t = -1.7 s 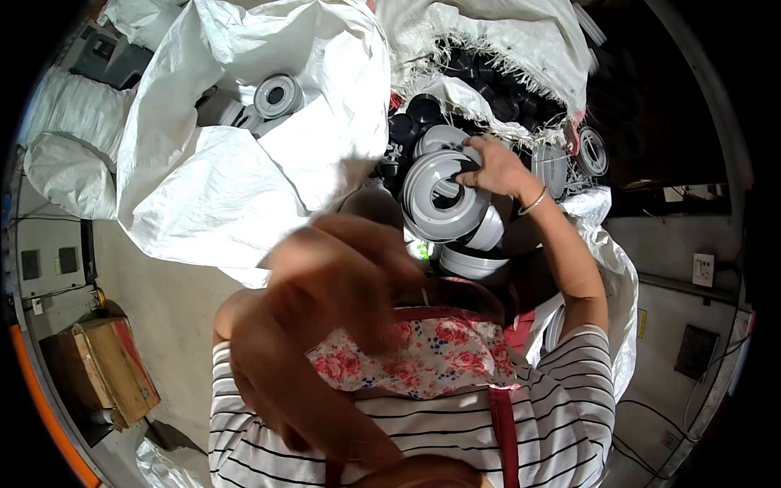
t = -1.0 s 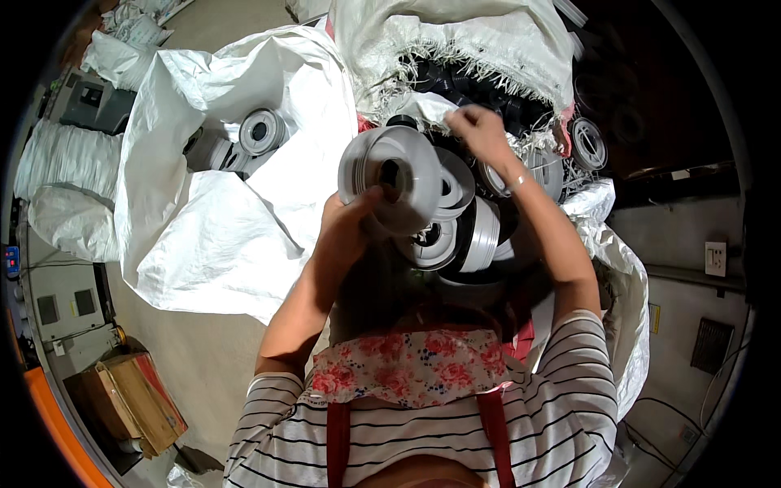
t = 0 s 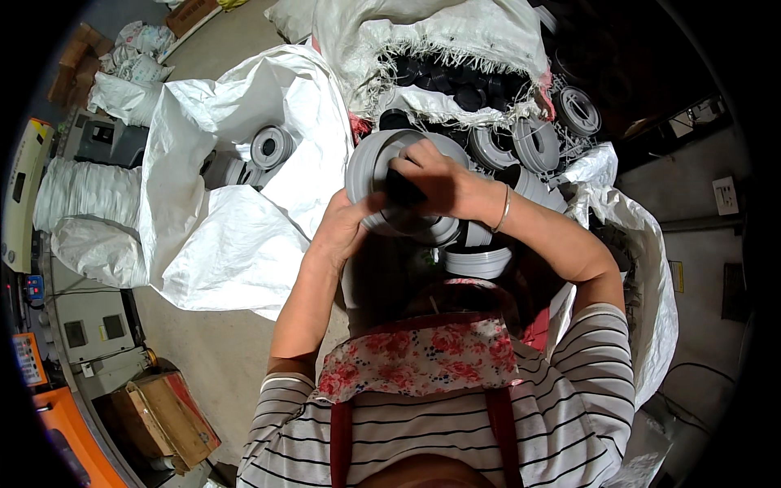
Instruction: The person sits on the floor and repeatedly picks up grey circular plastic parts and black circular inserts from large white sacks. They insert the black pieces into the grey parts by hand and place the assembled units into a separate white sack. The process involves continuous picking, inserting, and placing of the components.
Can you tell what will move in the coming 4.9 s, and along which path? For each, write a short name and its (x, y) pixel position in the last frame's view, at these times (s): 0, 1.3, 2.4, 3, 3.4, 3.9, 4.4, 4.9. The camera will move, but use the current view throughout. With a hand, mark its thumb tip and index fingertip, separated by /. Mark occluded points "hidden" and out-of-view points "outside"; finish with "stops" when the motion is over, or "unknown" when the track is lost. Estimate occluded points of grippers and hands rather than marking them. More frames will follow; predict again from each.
grey circular plastic part: (397, 183) (281, 152) stops
grey circular plastic part: (447, 152) (374, 171) (389, 191) (370, 174) (306, 157) (263, 138) stops
grey circular plastic part: (434, 228) (434, 228) (434, 228) (434, 228) (434, 228) (430, 199) (332, 167) (380, 169)
black circular insert: (394, 121) (388, 120) (391, 192) (385, 177) (315, 155) (258, 134) stops
black circular insert: hidden hidden hidden hidden hidden hidden (386, 147) (392, 166)
left hand: (381, 196)/(389, 180) (350, 167)/(368, 165) (357, 187)/(374, 188) (370, 200)/(373, 183) (320, 186)/(294, 170) (397, 243)/(414, 209) (330, 178)/(324, 162) (361, 182)/(379, 178)
right hand: (412, 204)/(399, 172) (393, 123)/(399, 117) (411, 212)/(376, 184) (383, 186)/(396, 188) (396, 176)/(419, 171) (416, 172)/(430, 160) (392, 144)/(390, 140) (394, 183)/(393, 147)

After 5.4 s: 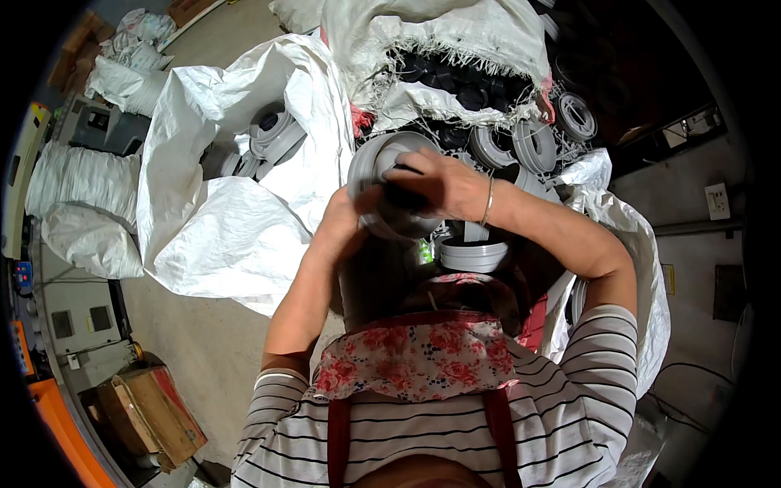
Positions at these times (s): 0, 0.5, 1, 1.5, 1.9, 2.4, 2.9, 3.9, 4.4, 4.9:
grey circular plastic part: (397, 184) (358, 158) (261, 178) stops
grey circular plastic part: (476, 229) (476, 229) (458, 192) (365, 159) (386, 156) (398, 186) (400, 208) (378, 174) (242, 155) (246, 155)
grey circular plastic part: (535, 145) (535, 145) (535, 145) (535, 145) (535, 145) (535, 145) (535, 145) (535, 145) (529, 133) (371, 164)
black circular insert: (404, 190) (379, 159) hidden hidden hidden hidden hidden hidden hidden hidden
black circular insert: hidden hidden hidden (414, 139) (399, 154) (408, 189) (407, 209) (394, 177) hidden hidden
left hand: (378, 189)/(387, 184) (371, 193)/(349, 169) (419, 235)/(407, 177) (354, 165)/(364, 159) (373, 167)/(383, 165) (379, 192)/(389, 185) (377, 203)/(383, 190) (397, 213)/(388, 180) (278, 163)/(242, 147) (366, 157)/(380, 162)
right hand: (411, 201)/(395, 173) (406, 150)/(421, 176) (456, 152)/(477, 152) (410, 155)/(415, 149) (406, 177)/(407, 155) (425, 208)/(394, 174) (427, 221)/(398, 207) (410, 169)/(416, 190) (528, 143)/(540, 144) (408, 170)/(415, 165)

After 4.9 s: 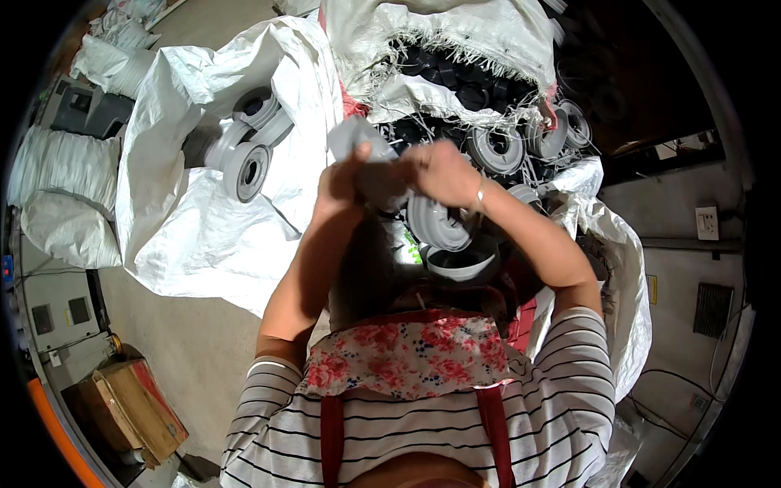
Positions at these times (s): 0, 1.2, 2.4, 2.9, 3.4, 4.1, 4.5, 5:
grey circular plastic part: (370, 163) (370, 175) (213, 138) stops
grey circular plastic part: (439, 220) (439, 220) (421, 196) (388, 152) (329, 146) (384, 160) (398, 195) (383, 176)
black circular insert: hidden (378, 178) (214, 139) stops
black circular insert: hidden hidden hidden hidden (420, 161) (397, 155) (411, 193) (405, 177)
left hand: (364, 155)/(377, 160) (349, 183)/(361, 179) (401, 241)/(412, 208) (366, 155)/(377, 158) (331, 155)/(332, 154) (373, 178)/(381, 167) (381, 197)/(390, 191) (397, 220)/(383, 186)
right hand: (406, 171)/(414, 165) (388, 200)/(372, 165) (430, 147)/(444, 149) (402, 176)/(402, 180) (418, 166)/(431, 158) (396, 149)/(406, 136) (422, 214)/(400, 170) (403, 174)/(403, 194)

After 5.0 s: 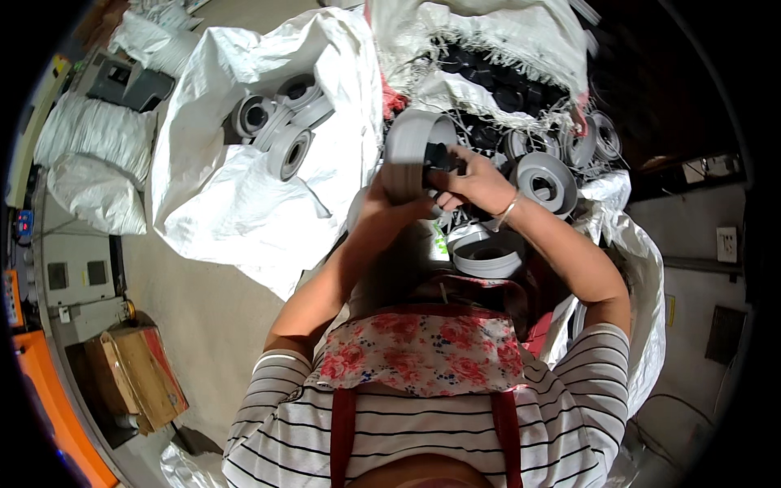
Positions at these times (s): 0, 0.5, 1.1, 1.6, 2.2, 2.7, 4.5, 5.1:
grey circular plastic part: (419, 159) (419, 170) (415, 164) (230, 149) (311, 159) stops
grey circular plastic part: (488, 254) (488, 254) (488, 254) (464, 199) (372, 133) (409, 143) (320, 106) (283, 125)
black circular insert: (439, 165) (436, 177) (435, 176) (368, 163) (312, 156) stops
black circular insert: hidden hidden hidden hidden (429, 155) (424, 138) (344, 105) hidden
left hand: (429, 202)/(418, 170) (416, 204)/(417, 188) (420, 204)/(407, 172) (380, 163)/(381, 152) (347, 130)/(364, 130) (397, 155)/(403, 155) (347, 141)/(319, 132) (434, 174)/(430, 155)
right hand: (438, 159)/(436, 181) (434, 203)/(446, 162) (434, 177)/(438, 189) (467, 243)/(462, 209) (423, 157)/(435, 152) (416, 165)/(421, 122) (454, 213)/(438, 194) (513, 334)/(513, 320)

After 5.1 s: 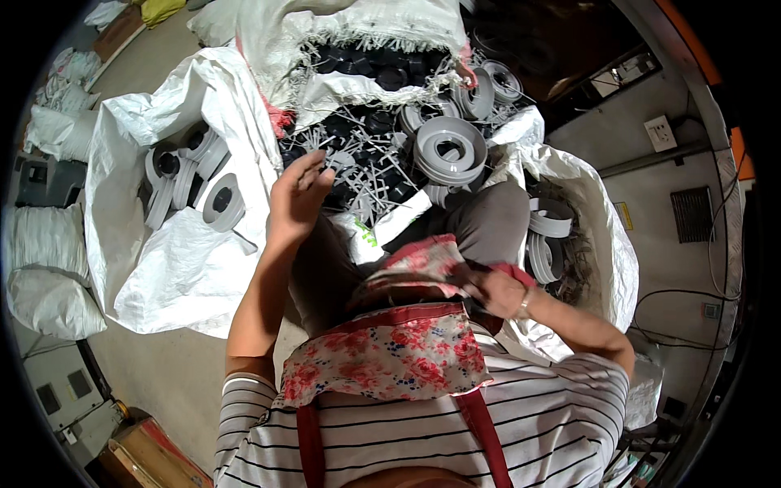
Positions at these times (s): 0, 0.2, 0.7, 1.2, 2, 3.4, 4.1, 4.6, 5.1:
grey circular plastic part: (449, 150) (449, 150) (441, 151) (351, 115) (270, 156) (320, 160) (318, 179) (190, 153) (185, 209)
grey circular plastic part: (447, 190) (447, 190) (447, 190) (447, 190) (447, 190) (447, 190) (394, 183) (353, 179) (349, 166)
black circular insert: hidden hidden hidden hidden (369, 126) (334, 166) (327, 179) (253, 191) (182, 206)
left hand: (329, 174)/(321, 158) (388, 171)/(381, 163) (414, 147)/(416, 148) (354, 110)/(331, 99) (283, 164)/(270, 155) (317, 177)/(317, 162) (293, 177)/(306, 168) (232, 162)/(179, 162) (312, 154)/(324, 149)
right hand: (471, 297)/(466, 284) (493, 347)/(485, 337) (540, 245)/(547, 238) (538, 194)/(542, 187) (366, 130)/(377, 128) (333, 169)/(340, 168) (335, 188)/(313, 159) (350, 162)/(373, 150) (351, 125)/(367, 120)

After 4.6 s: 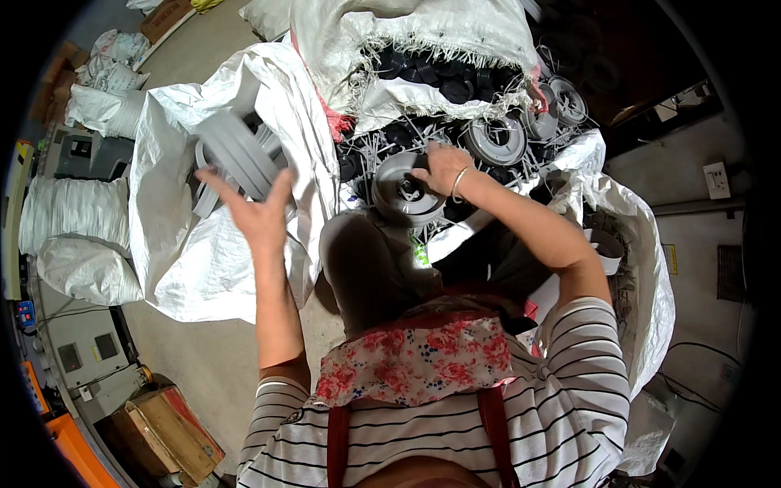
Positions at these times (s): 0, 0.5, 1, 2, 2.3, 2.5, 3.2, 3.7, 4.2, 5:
grey circular plastic part: (240, 154) (234, 209) stops
grey circular plastic part: (409, 189) (405, 174) (373, 161) (401, 177) (392, 173) (392, 176) (233, 136) stops
grey circular plastic part: (495, 139) (495, 139) (495, 139) (495, 139) (495, 139) (495, 139) (454, 162) (374, 152) (391, 153) (399, 159)
black circular insert: (305, 197) (232, 207) stops
black circular insert: hidden hidden (425, 94) (416, 176) (408, 174) (405, 176) hidden hidden hidden hidden
black circular insert: hidden hidden hidden hidden hidden hidden hidden (444, 93) (402, 150) (414, 165)
left hand: (286, 175)/(229, 170) (371, 171)/(383, 165) (375, 163)/(378, 153) (400, 199)/(399, 186) (403, 206)/(399, 189) (406, 207)/(401, 188) (412, 208)/(412, 165) (382, 157)/(378, 154) (377, 165)/(389, 167) (410, 198)/(394, 170)
right hand: (408, 178)/(432, 166) (413, 141)/(428, 135) (430, 111)/(435, 98) (415, 203)/(411, 169) (400, 191)/(416, 189) (405, 186)/(427, 201) (450, 197)/(453, 175) (445, 96)/(457, 89) (403, 177)/(395, 132) (410, 154)/(416, 183)

